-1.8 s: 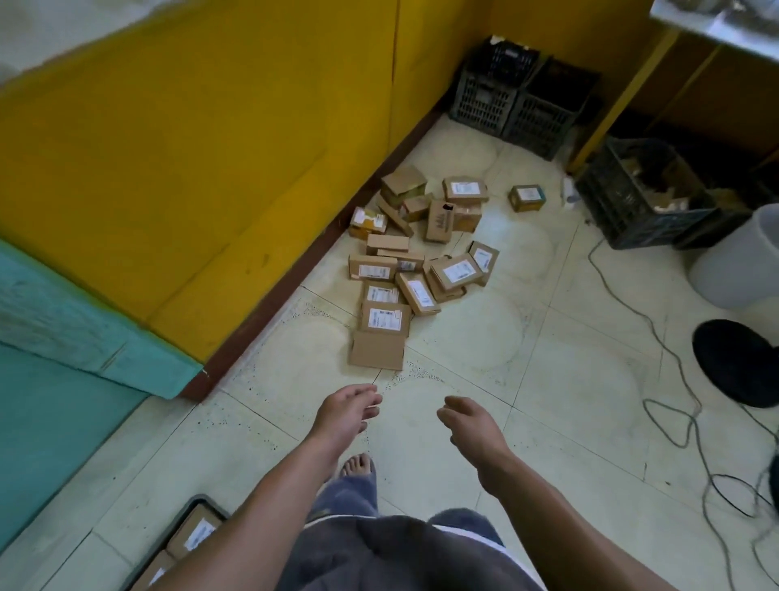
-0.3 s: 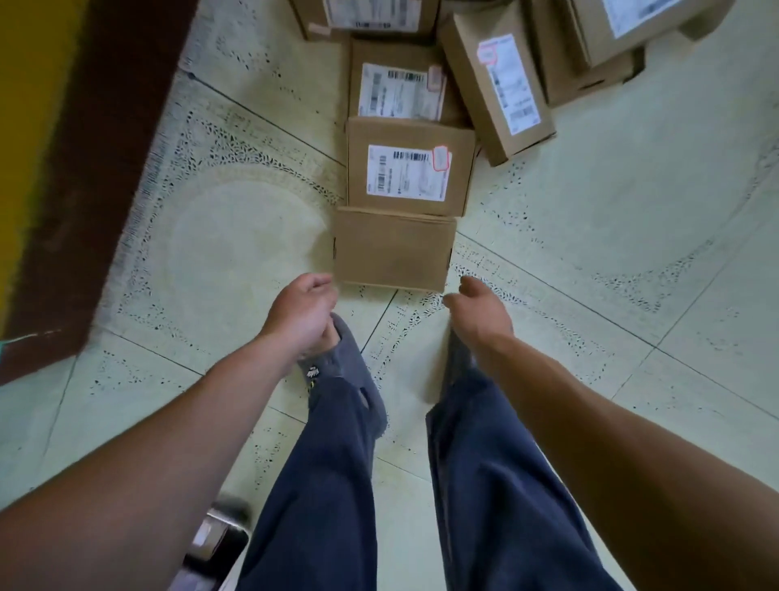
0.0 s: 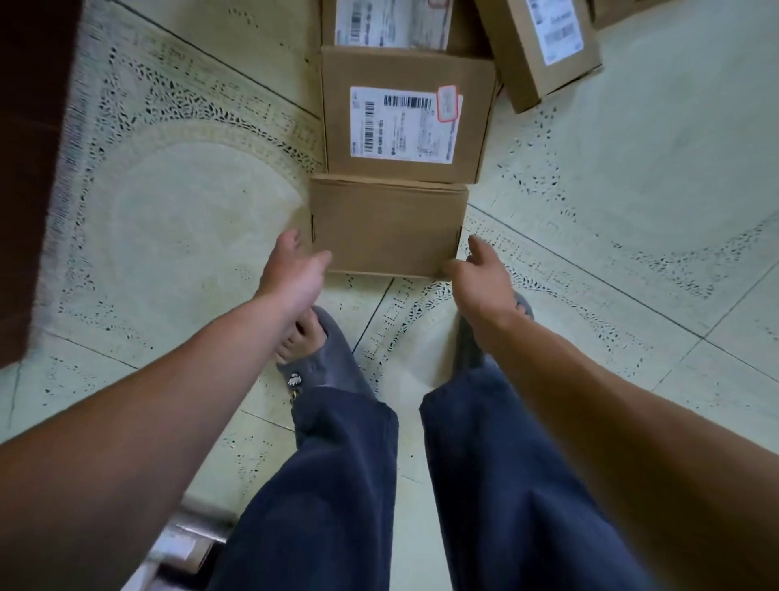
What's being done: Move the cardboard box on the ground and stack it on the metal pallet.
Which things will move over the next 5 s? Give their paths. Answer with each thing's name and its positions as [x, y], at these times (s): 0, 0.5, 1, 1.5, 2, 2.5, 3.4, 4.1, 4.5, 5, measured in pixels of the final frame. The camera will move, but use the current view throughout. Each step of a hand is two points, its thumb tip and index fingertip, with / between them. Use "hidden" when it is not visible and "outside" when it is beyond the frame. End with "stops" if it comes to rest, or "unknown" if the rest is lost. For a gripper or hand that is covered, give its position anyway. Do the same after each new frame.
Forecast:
plain brown cardboard box: [387, 228] [390, 244] [365, 367] hidden hidden hidden outside outside outside outside
left hand: [325, 248]/[297, 226] [336, 258]/[326, 246] [113, 538]/[131, 395] unknown
right hand: [451, 264]/[470, 234] [454, 283]/[440, 249] [615, 532]/[565, 463] unknown

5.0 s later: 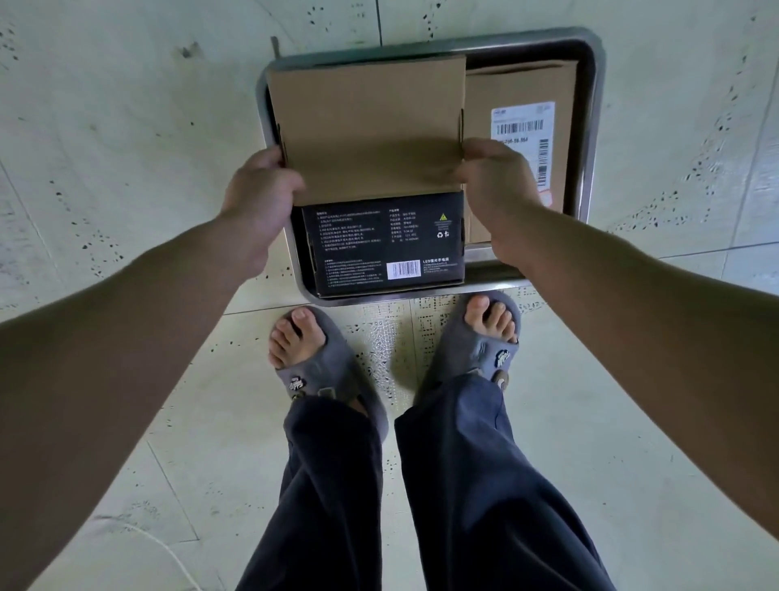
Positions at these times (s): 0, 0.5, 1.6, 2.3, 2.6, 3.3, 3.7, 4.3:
left hand: [303, 191]/[321, 159] [282, 198]/[300, 167] unknown
right hand: [462, 174]/[454, 138] [486, 197]/[475, 173] unknown

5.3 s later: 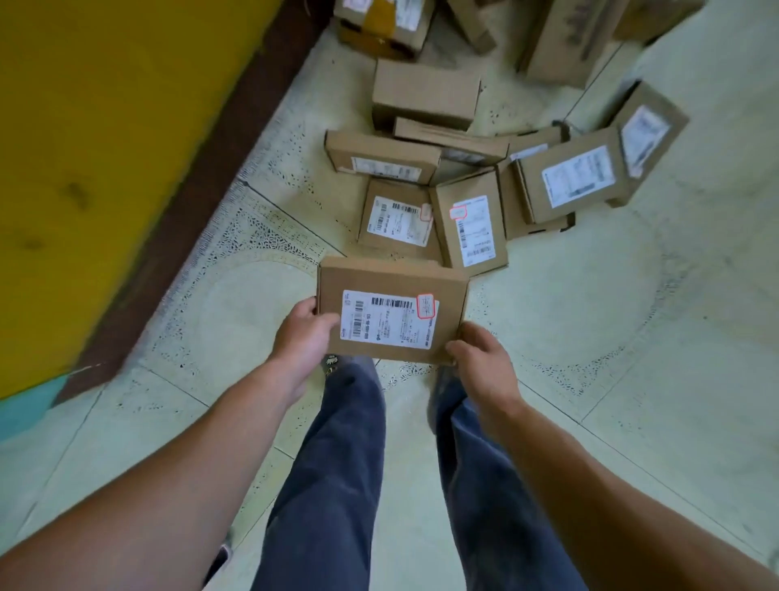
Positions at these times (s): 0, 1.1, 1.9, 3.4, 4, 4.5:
cardboard box with white label and red stamp: [391, 312] outside outside [147, 571] [155, 558] [153, 554]
left hand: [337, 315]/[344, 303] outside outside outside outside/[184, 577] outside

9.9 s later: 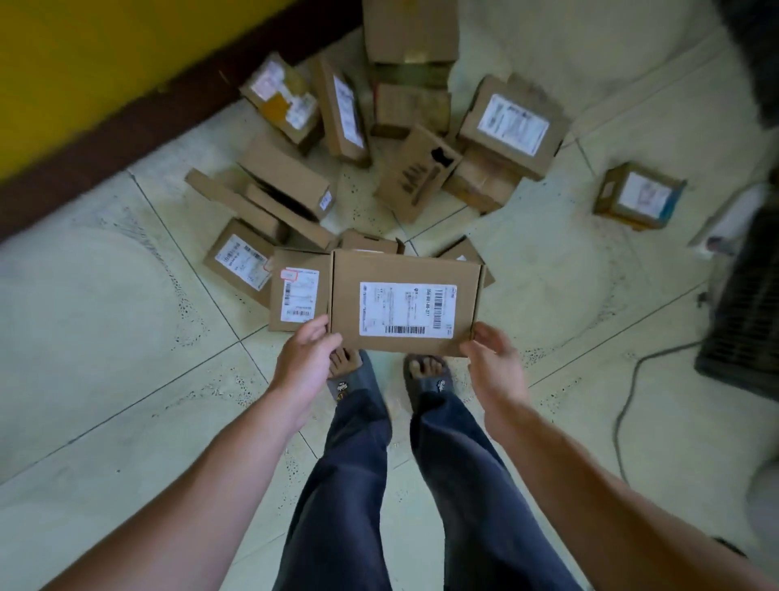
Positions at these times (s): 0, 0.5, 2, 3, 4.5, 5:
cardboard box with white label: [405, 305] [346, 362] outside outside outside outside
left hand: [340, 334]/[333, 311] [203, 559]/[189, 491] outside outside outside outside
right hand: [464, 349]/[464, 325] [510, 415]/[506, 403] outside outside outside outside

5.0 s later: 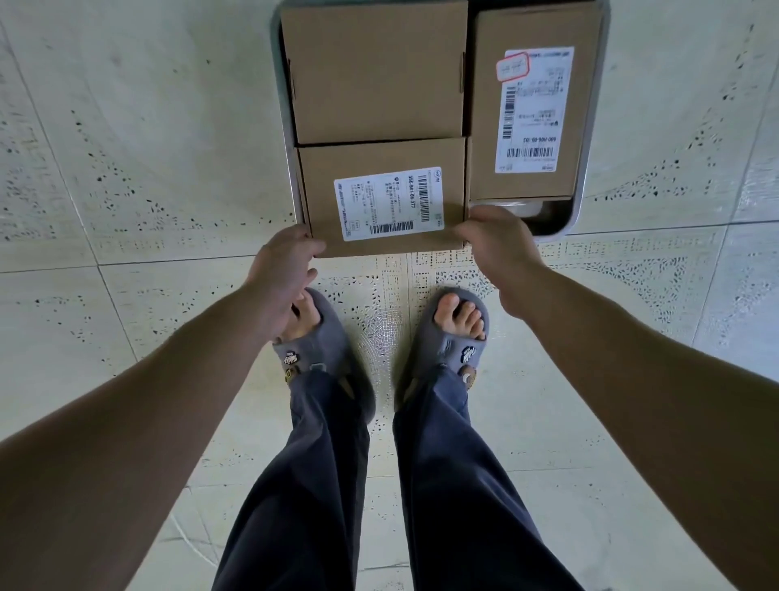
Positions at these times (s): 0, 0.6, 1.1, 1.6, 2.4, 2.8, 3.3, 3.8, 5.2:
left hand: [324, 247]/[330, 234] [324, 282]/[337, 262] unknown
right hand: [460, 233]/[458, 240] [523, 312]/[508, 293] unknown

